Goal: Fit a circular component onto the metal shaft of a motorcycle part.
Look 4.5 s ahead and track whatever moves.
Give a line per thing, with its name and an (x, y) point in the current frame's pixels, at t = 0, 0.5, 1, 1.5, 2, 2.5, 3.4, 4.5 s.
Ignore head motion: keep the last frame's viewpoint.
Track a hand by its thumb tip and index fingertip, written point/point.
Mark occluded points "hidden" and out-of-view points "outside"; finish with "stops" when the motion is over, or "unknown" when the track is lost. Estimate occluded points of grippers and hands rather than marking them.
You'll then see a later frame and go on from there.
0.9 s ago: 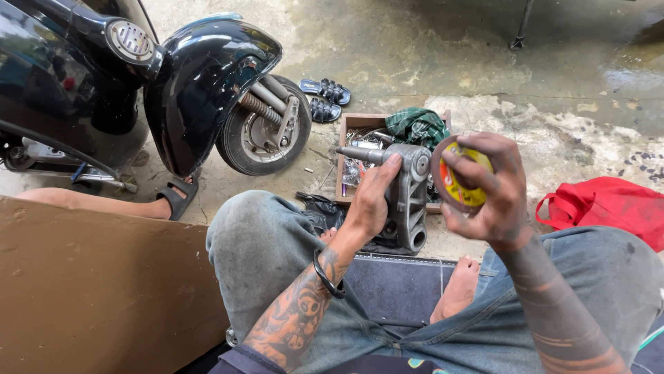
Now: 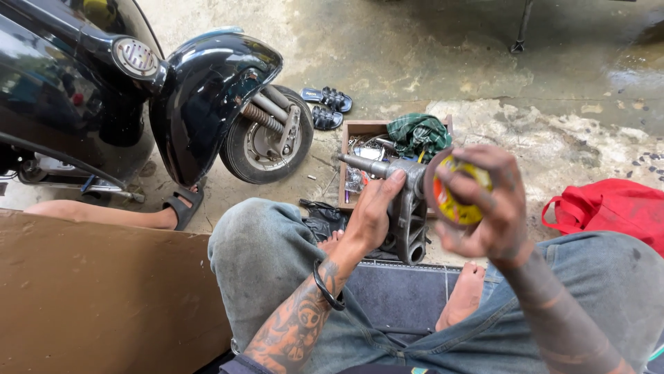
yellow-labelled grinding disc: (459, 188) (430, 219) (447, 194) (461, 187) (437, 216) (463, 191) (438, 226) (428, 229)
grey metal suspension arm with shaft: (407, 197) (396, 177) (404, 198) (410, 202) (400, 181) (406, 199) (403, 195) (405, 183)
right hand: (433, 225)/(438, 175) (413, 249)/(411, 202) (422, 228)/(425, 184) (432, 221)/(437, 174) (420, 242)/(416, 199) (434, 226)/(439, 181) (420, 262)/(420, 211) (412, 256)/(410, 211)

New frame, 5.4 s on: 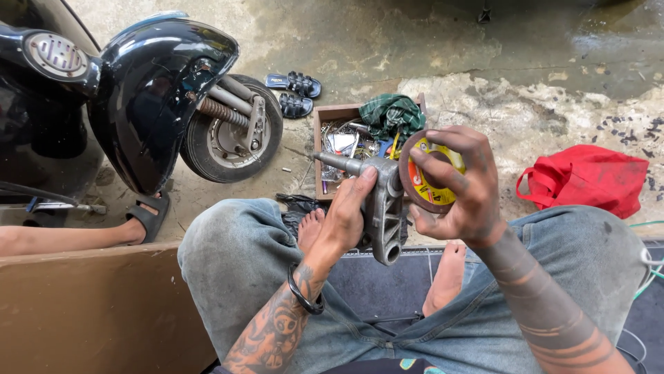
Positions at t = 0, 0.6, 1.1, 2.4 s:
yellow-labelled grinding disc: (433, 171) (409, 209) (433, 178) (417, 174)
grey metal suspension arm with shaft: (383, 197) (372, 185) (383, 198) (379, 181)
left hand: (383, 169)/(391, 198) (380, 167)/(386, 191) (381, 168)/(385, 188) (385, 138)/(396, 148)
right hand: (406, 211)/(408, 162) (395, 241)/(389, 196) (407, 218)/(408, 168) (401, 206)/(400, 157)

